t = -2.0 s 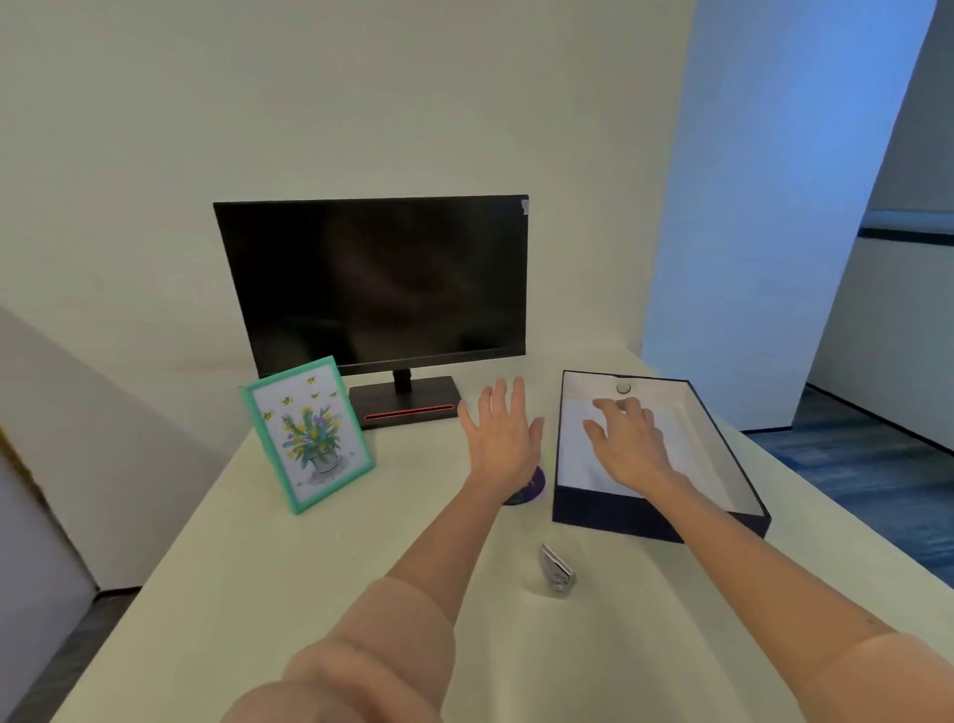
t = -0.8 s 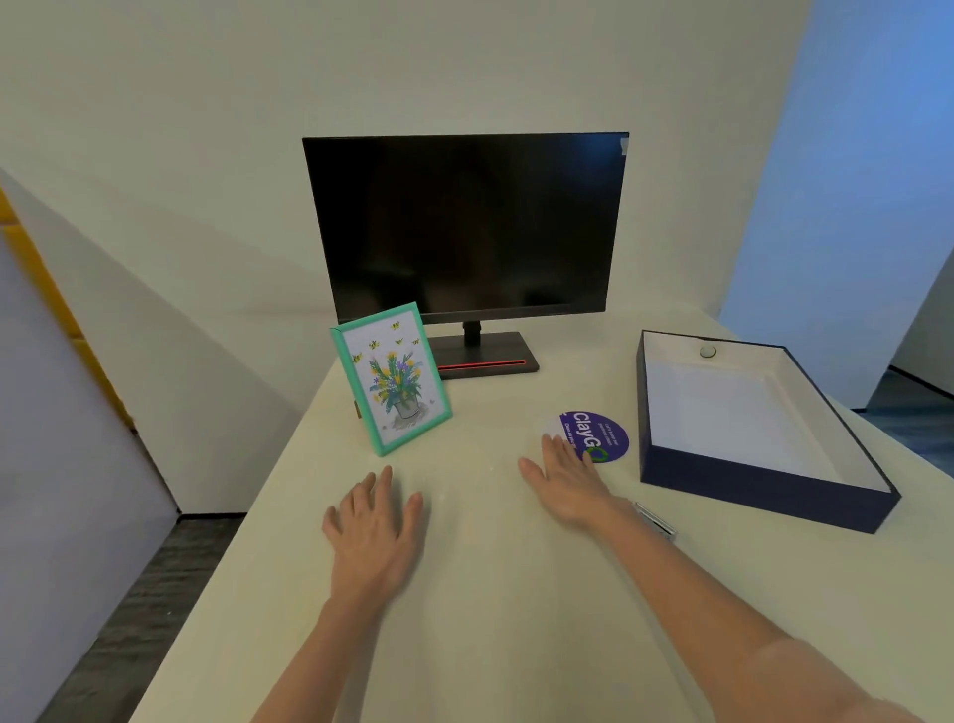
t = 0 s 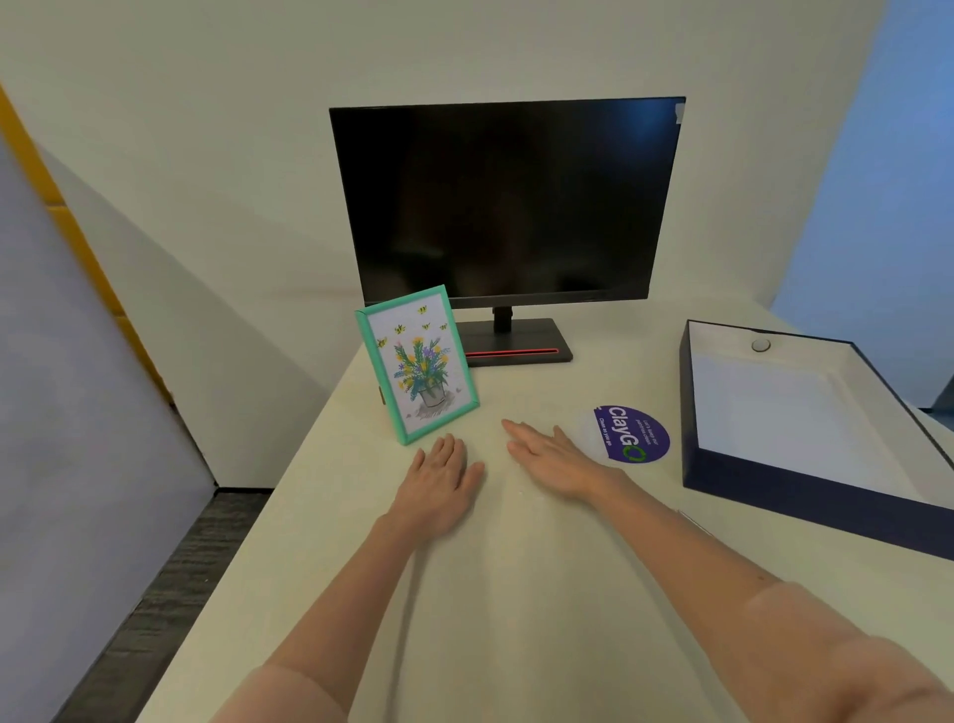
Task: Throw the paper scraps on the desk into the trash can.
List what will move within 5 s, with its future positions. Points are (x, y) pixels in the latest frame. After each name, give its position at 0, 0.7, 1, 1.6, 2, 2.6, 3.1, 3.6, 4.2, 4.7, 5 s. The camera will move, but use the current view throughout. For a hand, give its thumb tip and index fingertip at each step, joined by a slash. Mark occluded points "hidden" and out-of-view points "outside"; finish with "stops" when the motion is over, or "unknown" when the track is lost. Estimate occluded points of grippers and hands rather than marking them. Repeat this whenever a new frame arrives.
left hand: (478, 465)/(459, 439) (496, 458)/(495, 428) (509, 503)/(514, 473) (458, 520)/(452, 481) (451, 515)/(448, 480) (447, 514)/(452, 483) (447, 515)/(453, 486) (449, 519)/(455, 491) (452, 489)/(459, 485) (391, 498)/(358, 470) (445, 517)/(421, 476)
right hand: (512, 444)/(502, 421) (547, 504)/(547, 461) (550, 516)/(551, 471) (527, 548)/(543, 496) (516, 523)/(524, 478) (508, 503)/(513, 487) (515, 506)/(521, 489) (501, 501)/(512, 494) (527, 497)/(528, 493) (511, 493)/(513, 482) (509, 495)/(512, 485)

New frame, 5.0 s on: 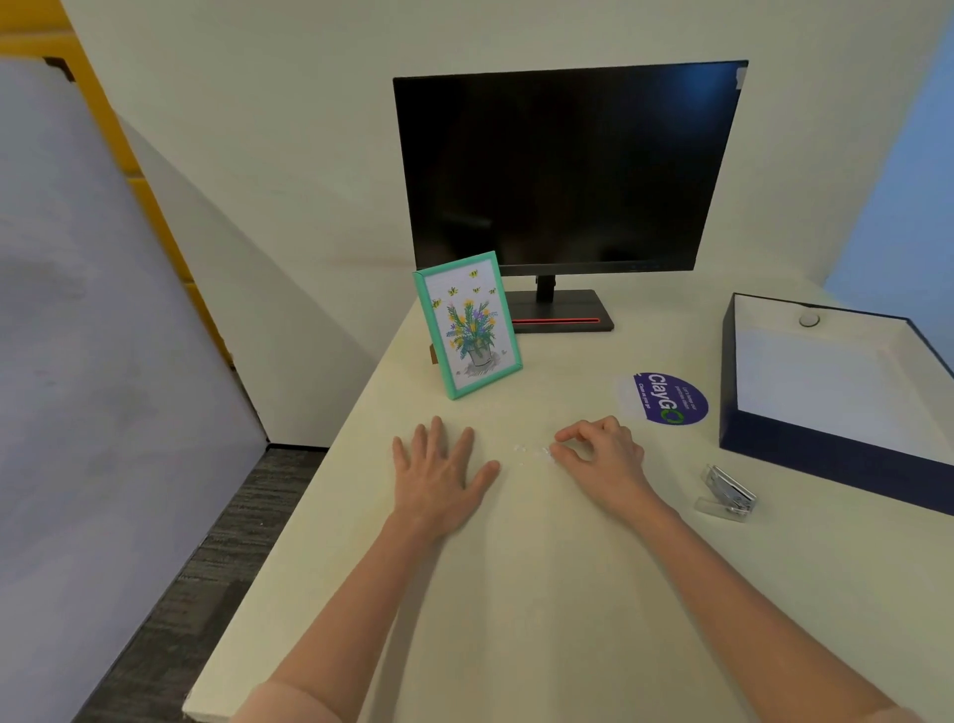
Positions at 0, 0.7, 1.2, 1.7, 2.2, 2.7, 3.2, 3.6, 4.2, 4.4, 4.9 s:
pinch of tiny white paper scraps: (549, 450) (548, 450) (542, 452) (542, 453) (554, 443) (555, 439) (566, 418) (667, 411) outside outside outside
pinch of tiny white paper scraps: (519, 447) (519, 447) (502, 441) (509, 447) (524, 447) (529, 447) (520, 415) (670, 415) outside outside outside
left hand: (493, 460)/(470, 425) (499, 449)/(510, 435) (478, 445)/(499, 433) (514, 449)/(508, 437) (536, 452)/(525, 441) (528, 447)/(523, 448) (518, 411)/(515, 416) (646, 400)/(650, 407) outside outside outside
right hand: (552, 445)/(554, 437) (552, 458)/(559, 443) (535, 458)/(544, 450) (539, 450)/(543, 450) (553, 433)/(556, 435) (553, 433)/(556, 434) (560, 415)/(559, 420) (655, 406)/(647, 409) outside outside outside

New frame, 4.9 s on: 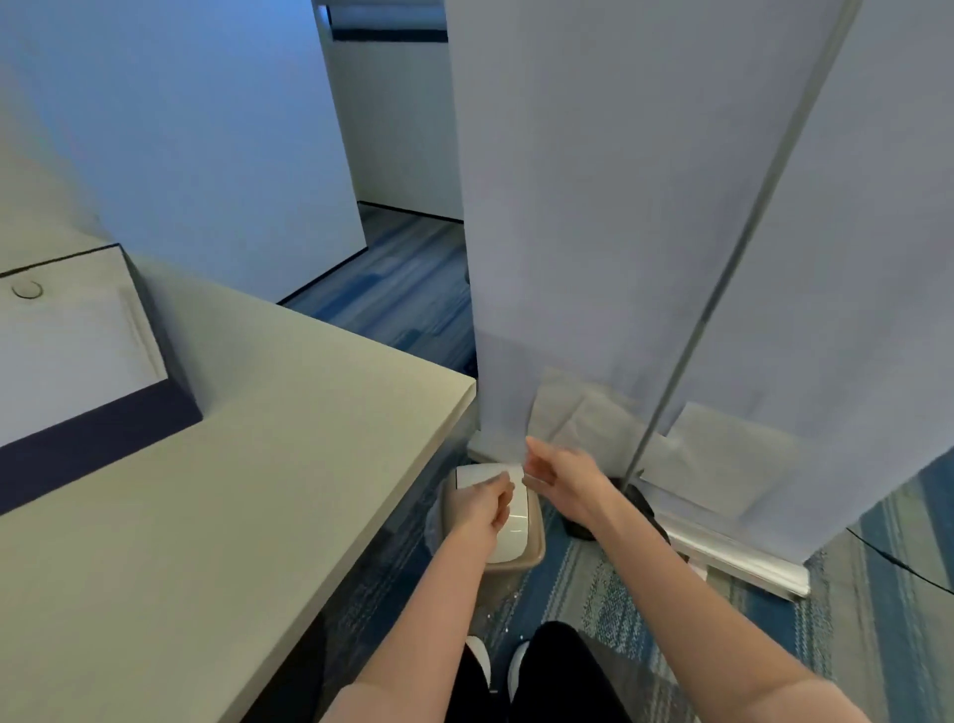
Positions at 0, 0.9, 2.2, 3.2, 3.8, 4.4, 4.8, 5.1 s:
white swing lid of the trash can: (496, 513) (490, 490) (494, 519) (494, 519) hidden hidden hidden hidden
pinch of tiny white paper scraps: (529, 447) (501, 514) hidden hidden hidden hidden hidden hidden
pinch of tiny white paper scraps: (508, 480) (485, 513) hidden hidden hidden hidden hidden hidden
left hand: (508, 478)/(510, 485) (481, 514)/(490, 511) (491, 478)/(492, 485) outside outside unknown
right hand: (523, 445)/(528, 452) (513, 519)/(502, 521) (501, 481)/(505, 487) outside/(5, 395) outside outside outside outside

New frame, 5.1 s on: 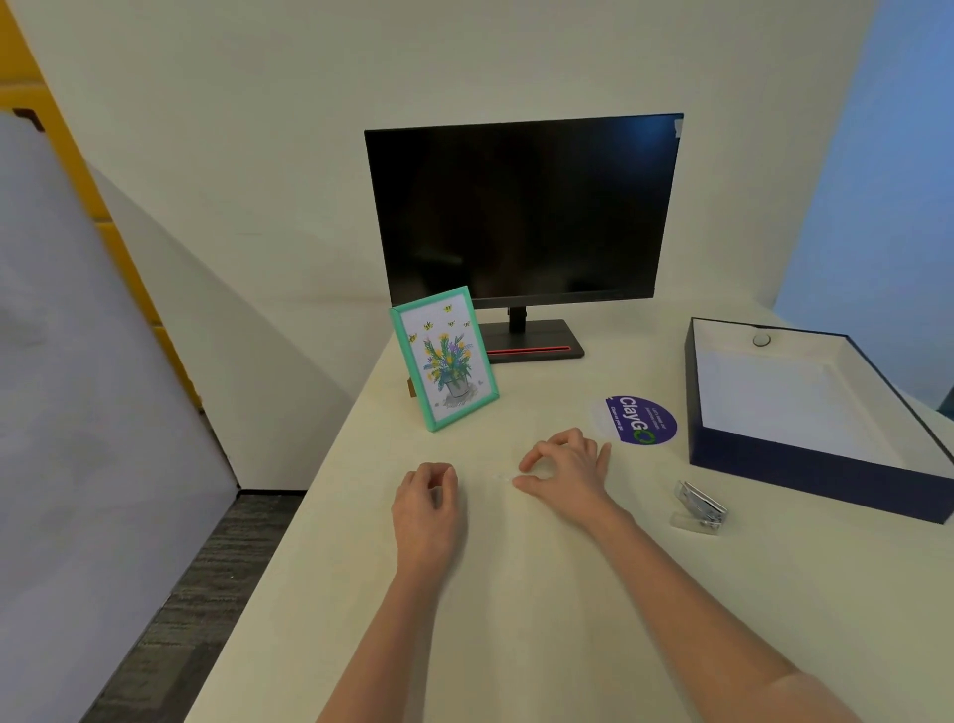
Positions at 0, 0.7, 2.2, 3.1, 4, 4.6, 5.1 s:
pinch of tiny white paper scraps: (514, 476) (513, 472) (527, 460) (526, 460) (527, 459) (540, 440) (789, 411)
pinch of tiny white paper scraps: hidden hidden (474, 481) (514, 471) (518, 472) (501, 426) (743, 380)
left hand: (446, 471)/(455, 474) (458, 480)/(456, 478) (471, 476)/(469, 474) (516, 465)/(511, 472) (521, 473)/(514, 474) (503, 426)/(499, 428) (756, 379)/(735, 382)
right hand: (510, 480)/(520, 470) (504, 472)/(511, 470) (528, 455)/(529, 456) (528, 453)/(530, 455) (528, 454)/(530, 457) (537, 436)/(536, 442) (789, 404)/(780, 410)

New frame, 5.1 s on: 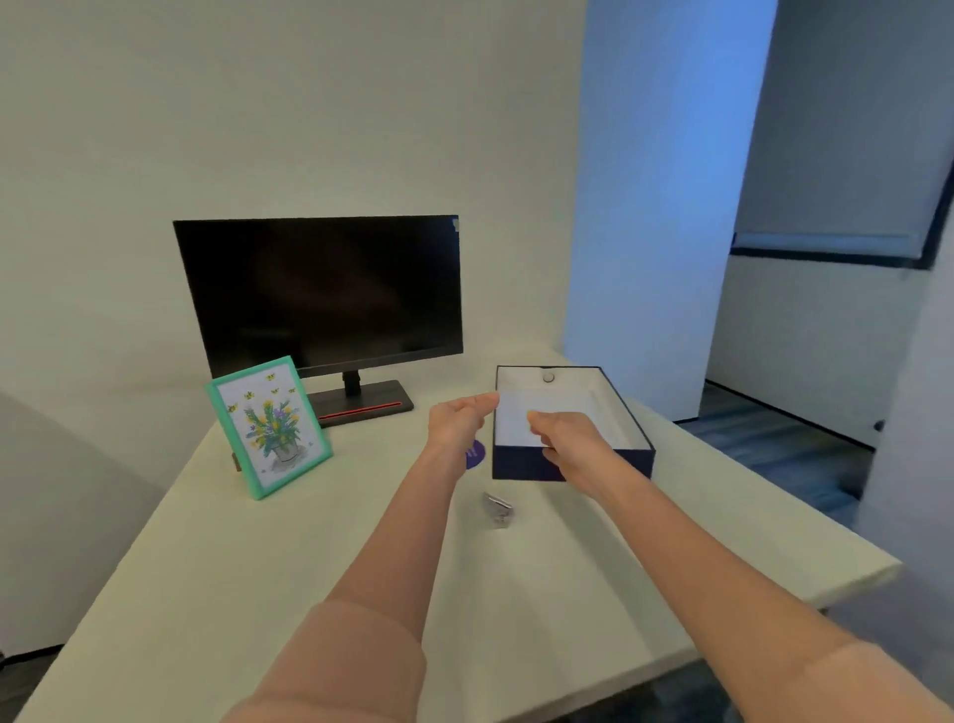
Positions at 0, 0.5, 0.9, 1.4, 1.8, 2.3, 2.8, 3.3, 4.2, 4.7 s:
white swing lid of the trash can: hidden outside outside outside (842, 722) outside (841, 722) outside outside hidden
pinch of tiny white paper scraps: (531, 417) (881, 457) outside outside outside outside hidden hidden hidden hidden
pinch of tiny white paper scraps: (495, 400) (863, 439) outside (882, 714) outside outside hidden hidden hidden hidden
left hand: (500, 397)/(492, 403) (876, 440)/(859, 443) outside (885, 713)/(882, 714) outside outside outside (924, 683)/(902, 677) (584, 417)/(570, 428) (309, 518)/(314, 517)
right hand: (525, 412)/(529, 418) (871, 449)/(863, 457) outside outside outside outside outside (931, 680)/(927, 686) (632, 402)/(626, 407) (405, 499)/(398, 502)

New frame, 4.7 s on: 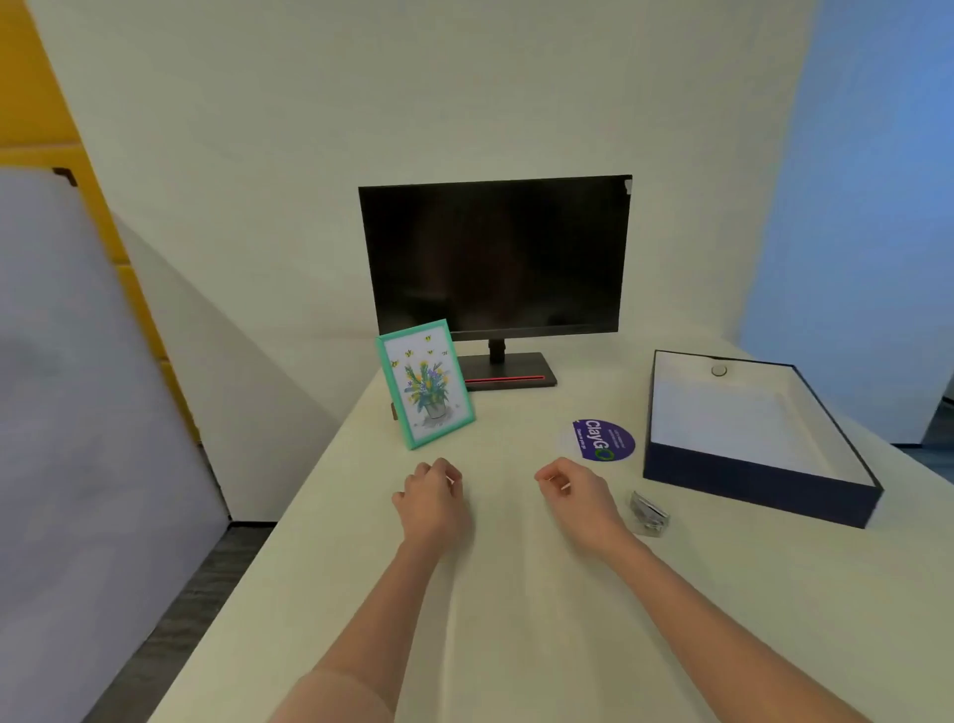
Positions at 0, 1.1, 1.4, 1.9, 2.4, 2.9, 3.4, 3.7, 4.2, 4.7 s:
pinch of tiny white paper scraps: hidden (462, 483) (463, 486) (466, 484) (485, 470) (487, 480) stops
left hand: (449, 479)/(454, 478) (434, 479)/(443, 474) (425, 477)/(435, 472) (425, 477)/(436, 471) (435, 489)/(440, 489) (423, 490)/(442, 474) (453, 482)/(465, 482) (450, 483)/(459, 480) (466, 481)/(461, 482) (467, 480)/(463, 486)
right hand: (544, 481)/(535, 482) (467, 485)/(468, 480) (461, 492)/(464, 482) (463, 485)/(466, 482) (487, 465)/(485, 470) (495, 476)/(492, 478) stops

